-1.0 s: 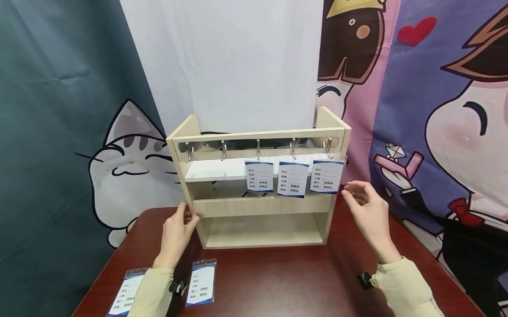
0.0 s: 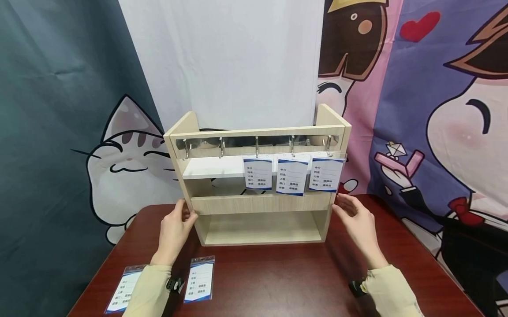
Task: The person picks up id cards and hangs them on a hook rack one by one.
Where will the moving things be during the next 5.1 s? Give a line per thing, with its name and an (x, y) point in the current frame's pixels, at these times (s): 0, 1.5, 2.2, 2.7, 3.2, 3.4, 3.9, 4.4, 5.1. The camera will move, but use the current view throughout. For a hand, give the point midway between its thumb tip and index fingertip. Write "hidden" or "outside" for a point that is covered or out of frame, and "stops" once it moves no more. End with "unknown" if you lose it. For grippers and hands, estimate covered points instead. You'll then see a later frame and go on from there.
white and blue ID card: (199, 279) (199, 279) (199, 279) (199, 279) (199, 279) (199, 280) (204, 280) (209, 271) (216, 246)
left hand: (190, 210) (190, 209) (189, 234) (196, 251) (198, 263) (198, 264) (200, 267) (205, 261) (212, 233)

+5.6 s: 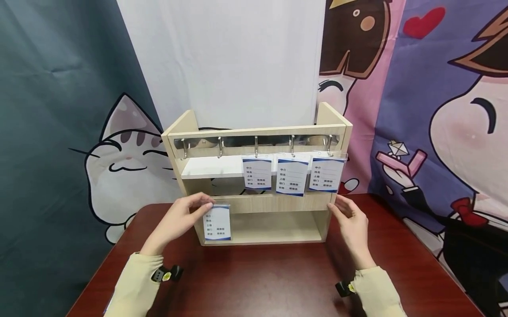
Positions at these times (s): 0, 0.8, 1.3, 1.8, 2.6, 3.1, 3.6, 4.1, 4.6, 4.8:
white and blue ID card: (217, 221) (223, 185) (222, 179) (220, 181) (220, 185) (220, 184) (224, 183) (227, 180) stops
left hand: (212, 206) (215, 167) (214, 157) (214, 155) (215, 155) (215, 157) (216, 159) stops

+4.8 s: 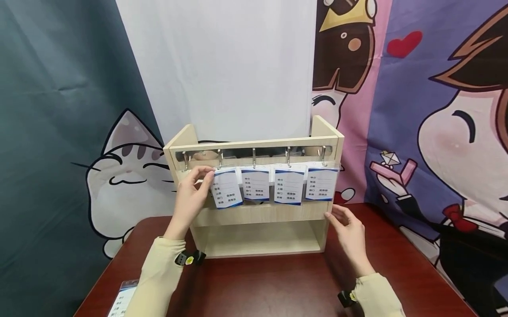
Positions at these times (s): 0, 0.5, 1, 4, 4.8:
white and blue ID card: (123, 301) (123, 301) hidden (137, 296) (171, 238)
left hand: (212, 172) (211, 171) (196, 188) (133, 292) (163, 229)

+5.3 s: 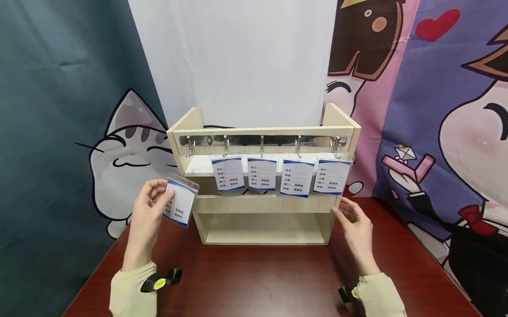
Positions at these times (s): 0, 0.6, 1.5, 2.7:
white and blue ID card: (179, 200) (179, 180) (174, 179) (179, 179)
left hand: (169, 187) (168, 163) (167, 157) (171, 159)

